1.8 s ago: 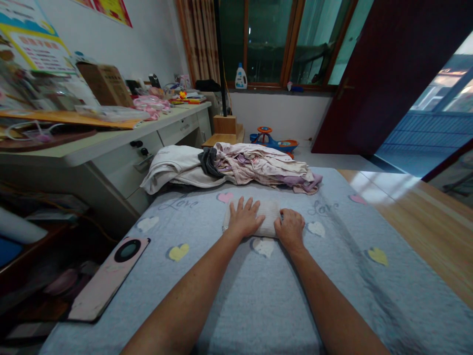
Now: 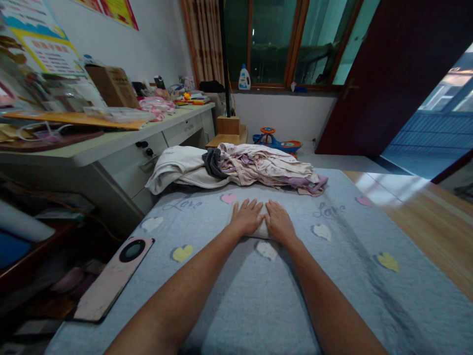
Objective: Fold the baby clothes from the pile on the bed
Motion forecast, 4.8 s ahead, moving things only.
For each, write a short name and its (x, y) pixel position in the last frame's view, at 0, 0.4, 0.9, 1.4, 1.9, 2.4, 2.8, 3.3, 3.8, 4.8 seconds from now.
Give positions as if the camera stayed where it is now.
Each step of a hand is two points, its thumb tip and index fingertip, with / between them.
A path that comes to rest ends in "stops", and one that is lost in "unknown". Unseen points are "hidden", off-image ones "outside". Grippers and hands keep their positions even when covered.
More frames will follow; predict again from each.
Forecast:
light grey ribbed baby top: (262, 222) (260, 220) (259, 221) (258, 220) (257, 219) (254, 220) (255, 219) (252, 219) stops
left hand: (263, 215)/(262, 204) (258, 211)/(257, 202) (256, 212)/(256, 201) (256, 211)/(253, 201) (251, 210)/(249, 201) (251, 210)/(249, 201) (251, 211)/(248, 201) (237, 214)/(234, 200) (238, 218)/(231, 207) (246, 210)/(244, 204)
right hand: (266, 214)/(265, 204) (266, 214)/(265, 203) (262, 215)/(260, 204) (262, 215)/(262, 203) (263, 215)/(272, 202) (258, 217)/(256, 204) (258, 217)/(263, 204) (259, 217)/(266, 204) (261, 216)/(261, 208) (262, 211)/(257, 210)

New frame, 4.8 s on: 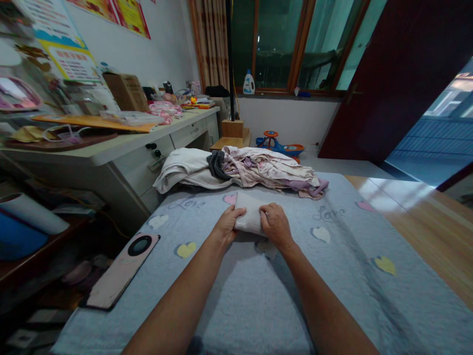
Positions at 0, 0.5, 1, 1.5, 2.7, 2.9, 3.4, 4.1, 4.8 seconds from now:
light grey ribbed baby top: (252, 216) (275, 213) (285, 206) (265, 225) (265, 235) stops
left hand: (247, 210)/(246, 205) (245, 197)/(260, 195) (266, 203)/(264, 199) (251, 217)/(245, 211) (264, 239)/(268, 226) (264, 238)/(268, 225) (260, 228)/(263, 215) stops
right hand: (263, 212)/(258, 211) (259, 188)/(268, 200) (294, 194)/(288, 188) (287, 218)/(280, 213) (267, 230)/(265, 219) stops

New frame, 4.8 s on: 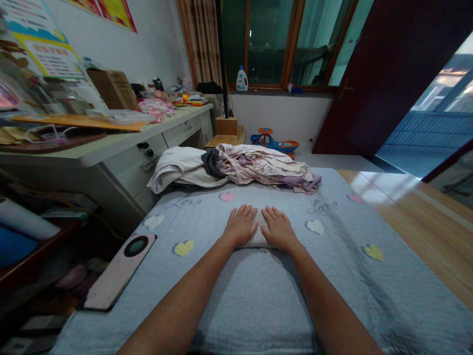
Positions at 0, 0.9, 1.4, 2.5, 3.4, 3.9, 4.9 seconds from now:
light grey ribbed baby top: (259, 229) (252, 229) (250, 229) (260, 230) (261, 229) (261, 226) (297, 208)
left hand: (256, 223)/(257, 210) (244, 217)/(244, 207) (238, 214)/(229, 208) (240, 213)/(234, 201) (243, 212)/(235, 201) (245, 211)/(244, 211) (273, 206)/(262, 194)
right hand: (263, 226)/(262, 211) (259, 224)/(258, 211) (256, 226)/(259, 210) (271, 210)/(270, 205) (275, 212)/(278, 204) (278, 213)/(279, 205) (316, 205)/(319, 199)

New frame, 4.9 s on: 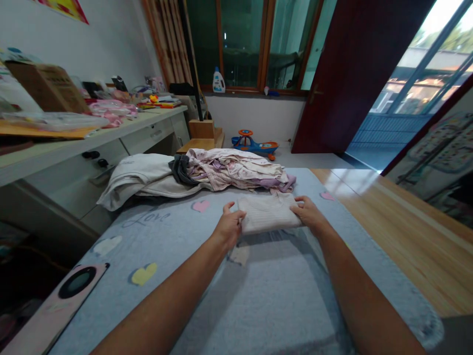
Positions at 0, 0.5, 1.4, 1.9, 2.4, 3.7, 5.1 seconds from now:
light grey ribbed baby top: (269, 213) (315, 205) (332, 204) stops
left hand: (246, 213)/(235, 201) (298, 208)/(297, 198) (314, 203)/(315, 198) (317, 203)/(317, 199) (316, 207)/(315, 200) (225, 229)/(226, 218) (202, 170)/(204, 161)
right hand: (289, 208)/(292, 201) (332, 200)/(334, 196) (350, 207)/(350, 199) (352, 205)/(352, 198) (347, 201)/(351, 194) (285, 202)/(288, 192) (256, 219)/(254, 213)

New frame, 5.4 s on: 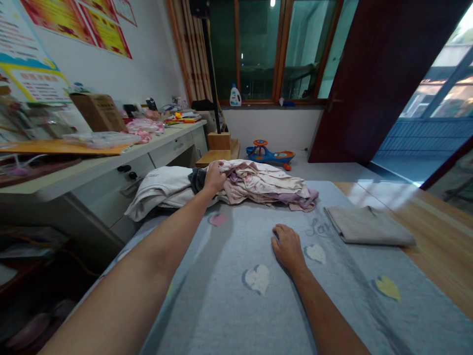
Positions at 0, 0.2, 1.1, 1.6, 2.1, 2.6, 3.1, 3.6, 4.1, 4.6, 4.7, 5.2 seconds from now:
pale pink patterned baby pants: (242, 168) (244, 164) (266, 205) (263, 225) (255, 236) (248, 241) (232, 252) (239, 248) (227, 251) (231, 248) (230, 248) (229, 255)
left hand: (223, 174)/(224, 166) (229, 170)/(235, 163) (252, 262)/(262, 255) (251, 283)/(248, 243) (216, 261)/(213, 263) (203, 252)/(199, 248) (183, 236)/(188, 240) (194, 242)/(184, 225) (173, 245)/(174, 224) (176, 243)/(175, 226) (175, 243)/(175, 226) (173, 246)/(175, 229)
right hand: (275, 238)/(272, 231) (275, 238)/(272, 231) (277, 236)/(278, 221) (269, 236)/(264, 230) (255, 245)/(256, 251) (272, 238)/(264, 232) (250, 252)/(245, 251) (276, 239)/(268, 231) (267, 253)/(261, 248) (287, 229)/(280, 226) (288, 228)/(280, 225) (298, 257)/(296, 259)

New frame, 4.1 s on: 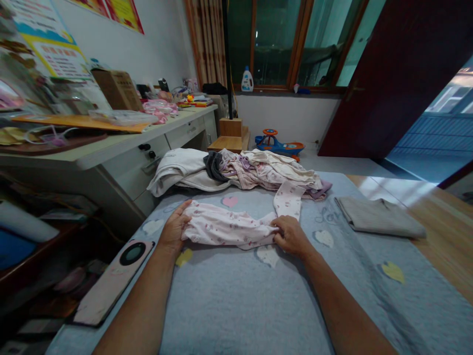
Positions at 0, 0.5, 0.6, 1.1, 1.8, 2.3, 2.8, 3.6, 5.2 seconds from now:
pale pink patterned baby pants: (240, 229) (242, 227) (242, 228) (241, 233) (250, 256) (253, 256) (254, 254) (254, 247) (246, 243)
left hand: (192, 219)/(192, 201) (194, 217)/(192, 203) (194, 217)/(192, 203) (192, 220)/(192, 206) (192, 218)/(199, 208) (206, 215)/(208, 215) (192, 214)/(194, 213) (195, 206)/(192, 207) (188, 216)/(187, 198)
right hand: (278, 234)/(272, 229) (298, 214)/(290, 211) (299, 213)/(291, 210) (309, 237)/(306, 240) (300, 227)/(297, 225) (306, 211)/(304, 211) (328, 240)/(337, 253) (325, 207)/(323, 205) (323, 198)/(322, 194)

